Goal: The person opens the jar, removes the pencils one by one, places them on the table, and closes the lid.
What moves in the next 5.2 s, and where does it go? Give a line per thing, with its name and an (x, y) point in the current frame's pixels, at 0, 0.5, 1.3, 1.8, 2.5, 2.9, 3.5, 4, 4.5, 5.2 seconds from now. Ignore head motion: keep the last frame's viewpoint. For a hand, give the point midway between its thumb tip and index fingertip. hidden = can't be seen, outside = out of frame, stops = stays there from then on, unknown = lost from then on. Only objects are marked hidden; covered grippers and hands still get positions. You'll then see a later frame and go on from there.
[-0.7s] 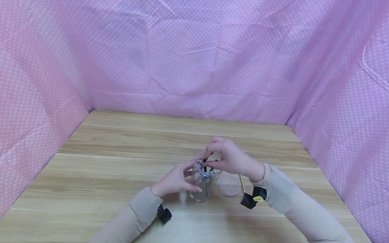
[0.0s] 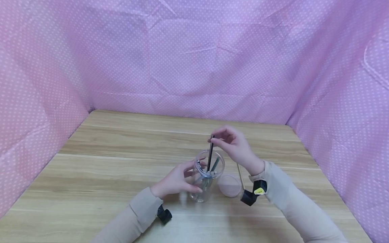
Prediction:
black striped pencil: (209, 162) (210, 158) (210, 150) (224, 135) (242, 128) (248, 143) (251, 155) (250, 165) (248, 169) (246, 172)
right hand: (211, 140) (211, 134) (214, 125) (236, 104) (250, 98) (249, 115) (248, 130) (246, 141) (243, 145) (240, 148)

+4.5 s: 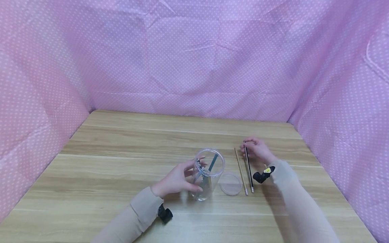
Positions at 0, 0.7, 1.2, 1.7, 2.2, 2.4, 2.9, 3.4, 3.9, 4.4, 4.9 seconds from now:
black striped pencil: (249, 167) (248, 170) (248, 172) (248, 172) (248, 172) (248, 172) (248, 172) (245, 174) stops
right hand: (243, 144) (241, 147) (240, 149) (237, 150) (237, 150) (237, 150) (240, 146) (238, 145) (237, 145) (229, 148) (225, 148)

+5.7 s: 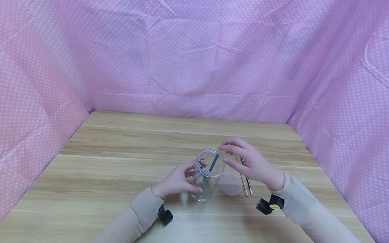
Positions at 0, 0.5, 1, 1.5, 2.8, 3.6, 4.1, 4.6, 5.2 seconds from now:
teal striped pencil: (209, 173) (209, 173) (207, 173) (201, 175) (202, 177) (210, 163) (213, 155) (211, 154) (211, 147)
right hand: (220, 155) (217, 159) (213, 163) (204, 166) (202, 167) (213, 139) (217, 128) (214, 127) (213, 120)

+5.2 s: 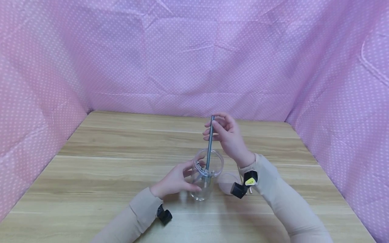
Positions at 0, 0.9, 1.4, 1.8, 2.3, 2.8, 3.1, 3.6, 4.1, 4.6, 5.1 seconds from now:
teal striped pencil: (210, 146) (223, 127) (238, 137) (249, 153) (253, 160) (252, 165) (249, 166) stops
right hand: (211, 119) (228, 95) (234, 109) (244, 125) (249, 137) (248, 142) (246, 145) (245, 148) (243, 149) stops

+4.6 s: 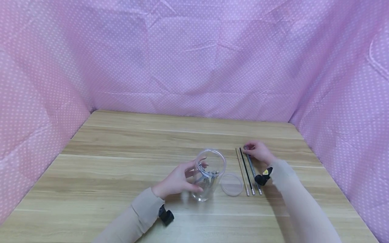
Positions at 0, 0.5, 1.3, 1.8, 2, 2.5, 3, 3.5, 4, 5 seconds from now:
right hand: (243, 150) (243, 151) (248, 143) (236, 145) (231, 147) (225, 149) (226, 149) (226, 152) (223, 159) (218, 179)

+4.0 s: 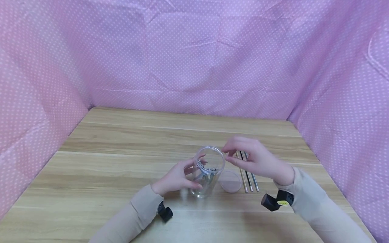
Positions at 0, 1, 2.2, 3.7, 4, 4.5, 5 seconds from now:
yellow pencil: (209, 182) (209, 182) (209, 173) (210, 165) (210, 161) (213, 153) (215, 147)
right hand: (223, 157) (217, 177) (206, 161) (208, 142) (211, 135) (218, 123) (222, 115)

